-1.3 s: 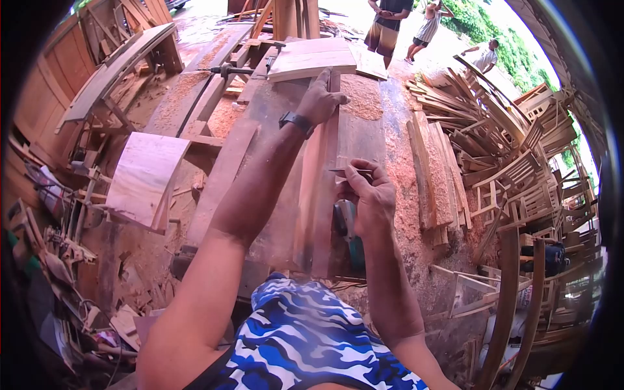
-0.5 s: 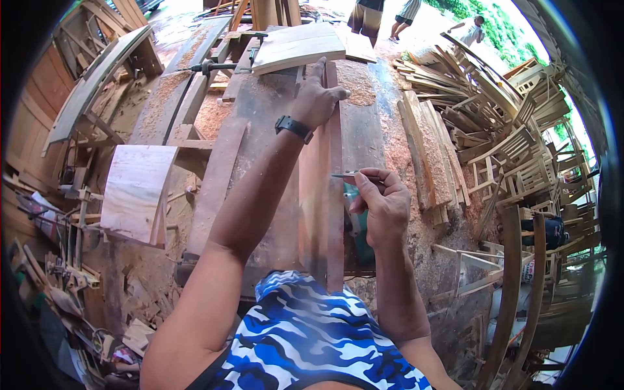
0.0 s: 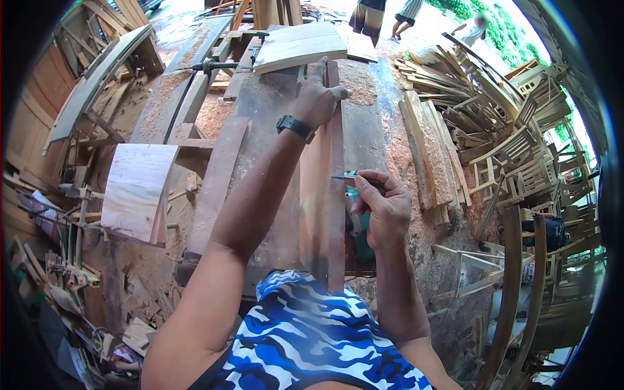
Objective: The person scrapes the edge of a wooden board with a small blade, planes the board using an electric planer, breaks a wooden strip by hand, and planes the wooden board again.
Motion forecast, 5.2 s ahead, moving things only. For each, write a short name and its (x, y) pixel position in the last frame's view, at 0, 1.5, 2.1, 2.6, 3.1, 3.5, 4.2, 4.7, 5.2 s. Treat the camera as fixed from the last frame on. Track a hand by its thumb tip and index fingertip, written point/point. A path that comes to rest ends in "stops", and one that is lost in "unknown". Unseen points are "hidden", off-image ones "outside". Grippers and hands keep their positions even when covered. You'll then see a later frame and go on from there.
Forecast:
small thin scraping blade: (349, 177) (351, 204) (348, 241) (350, 233) (352, 265) (350, 276) (354, 252) (360, 201) (360, 173)
left hand: (346, 92)/(322, 58) (346, 89)/(321, 56) (346, 86)/(322, 56) (348, 85)/(325, 54) (351, 86)/(334, 56) (349, 85)/(334, 57) stops
right hand: (360, 176)/(359, 171) (363, 203)/(363, 199) (362, 241)/(361, 235) (367, 232)/(365, 226) (366, 265)/(366, 260) (363, 275)/(363, 269) (366, 251)/(365, 246) (373, 200)/(371, 195) (370, 171)/(369, 167)

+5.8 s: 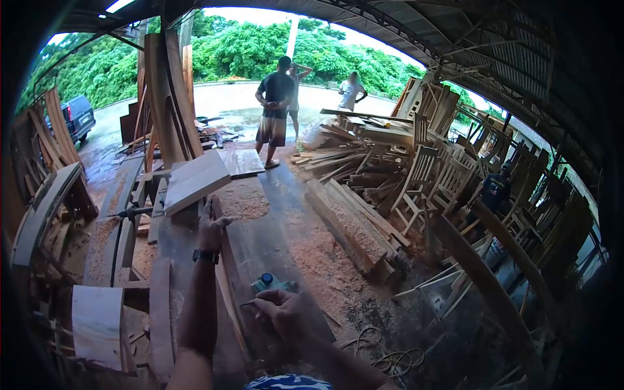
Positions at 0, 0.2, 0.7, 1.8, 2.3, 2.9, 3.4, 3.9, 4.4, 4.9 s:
two-tone wooden board with dark stain: (232, 278) (232, 288) (242, 297) (240, 301) (236, 291) (226, 283) (217, 275) (218, 274) (223, 275) (223, 275)
small thin scraping blade: (251, 303) (256, 320) (273, 347) (296, 344) (272, 308) (232, 262) (229, 278) (226, 275) (220, 251) (218, 253)
left hand: (225, 217)/(211, 196) (230, 217)/(215, 194) (230, 213)/(224, 195) (257, 304)/(251, 305) (227, 236)/(228, 256) (196, 198)/(213, 225) (187, 193)/(204, 219) (188, 188)/(199, 210) (188, 182)/(198, 203) (186, 179)/(196, 196)
right hand: (258, 296)/(258, 295) (264, 312)/(264, 310) (282, 343)/(282, 338) (305, 341)/(304, 337) (286, 306)/(285, 298) (246, 260)/(245, 252) (240, 276)/(240, 268) (237, 272)/(237, 267) (231, 248)/(231, 242) (226, 248)/(227, 243)

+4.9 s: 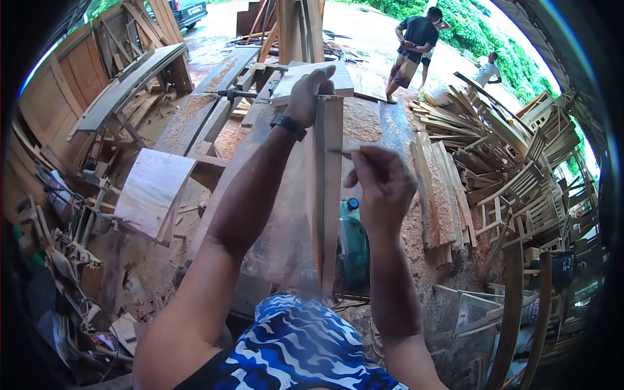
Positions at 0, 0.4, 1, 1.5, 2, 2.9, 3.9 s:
two-tone wooden board with dark stain: (325, 180) (322, 172) (319, 164) (316, 156) (314, 146) (313, 137) (312, 139)
small thin scraping blade: (344, 153) (338, 202) (335, 157) (332, 196) (332, 212) (327, 156) (322, 149)
left hand: (326, 67)/(330, 88) (316, 61)/(327, 65) (310, 52)/(321, 53) (302, 53)/(310, 53) (296, 49)/(307, 53) (294, 55)/(302, 57) (294, 61)/(301, 62)
right hand: (357, 152)/(360, 148) (351, 202)/(351, 199) (345, 156)/(347, 152) (342, 197)/(343, 192) (342, 211)/(343, 206) (337, 154)/(338, 151) (332, 148)/(333, 144)

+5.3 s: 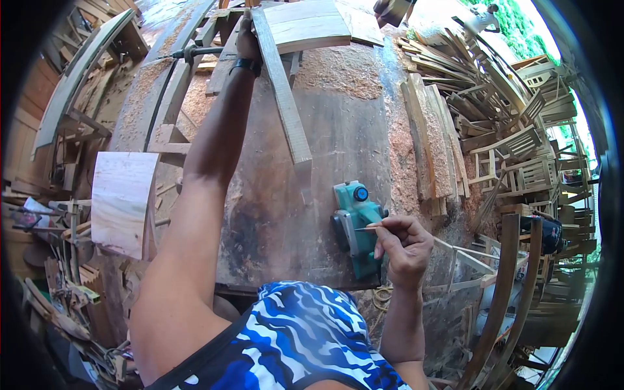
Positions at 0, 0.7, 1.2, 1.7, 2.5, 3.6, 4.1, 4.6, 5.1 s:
two-tone wooden board with dark stain: (289, 112) (320, 154) (328, 169) (330, 159) (333, 161) (323, 146) (324, 144) (323, 141) (322, 138)
small thin scraping blade: (371, 227) (395, 225) (403, 144) (403, 110) (397, 134) (360, 163) (357, 178) (356, 172) (351, 188)
left hand: (251, 12)/(275, 9) (341, 35)/(336, 73) (340, 11)/(348, 57) (350, 10)/(353, 54) (356, 6)/(359, 44) outside outside outside outside
right hand: (382, 225)/(384, 220) (414, 226)/(418, 219) (429, 150)/(438, 139) (431, 120)/(439, 106) (420, 139)/(426, 130) (377, 166)/(382, 158) (375, 179)/(380, 171) (373, 176)/(377, 169) (367, 190)/(370, 184)

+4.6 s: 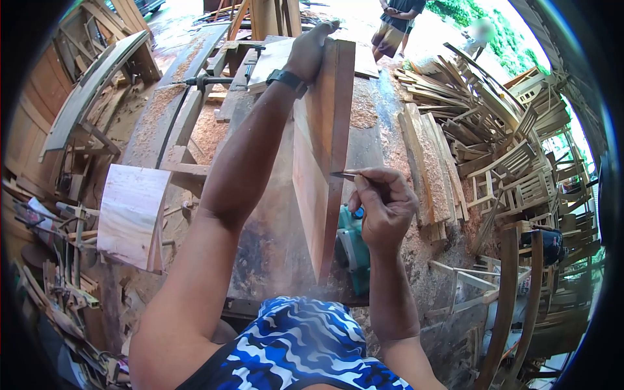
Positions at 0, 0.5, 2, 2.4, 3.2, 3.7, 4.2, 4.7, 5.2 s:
two-tone wooden board with dark stain: (322, 158) (321, 156) (328, 164) (332, 174) (343, 243) (359, 271) (359, 279) (358, 278) (370, 261)
small thin scraping blade: (347, 175) (344, 189) (371, 118) (407, 77) hidden hidden hidden hidden hidden
left hand: (329, 22)/(340, 23) (326, 23)/(335, 24) (353, 32)/(351, 57) (366, 50)/(358, 77) (364, 191)/(340, 204) (374, 252)/(351, 256) (386, 245)/(364, 249) (390, 239)/(367, 244) (401, 236)/(379, 243)
right hand: (360, 178)/(363, 171) (357, 190)/(359, 185) (384, 121)/(388, 113) (422, 81)/(426, 73) (387, 317)/(387, 313) (360, 343)/(361, 340) (366, 345)/(367, 341) (367, 351)/(367, 346) (367, 353)/(368, 346)

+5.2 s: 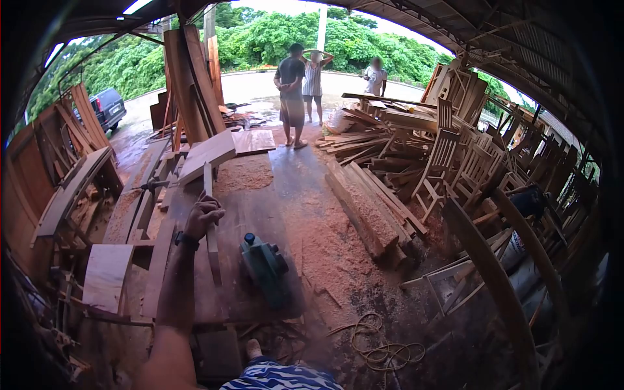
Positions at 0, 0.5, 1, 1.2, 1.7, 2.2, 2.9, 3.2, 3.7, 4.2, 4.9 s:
two-tone wooden board with dark stain: (212, 232) (214, 235) (216, 237) (215, 238) (211, 242) (207, 243) (201, 240) (198, 231) (241, 245) (235, 248) (198, 284)

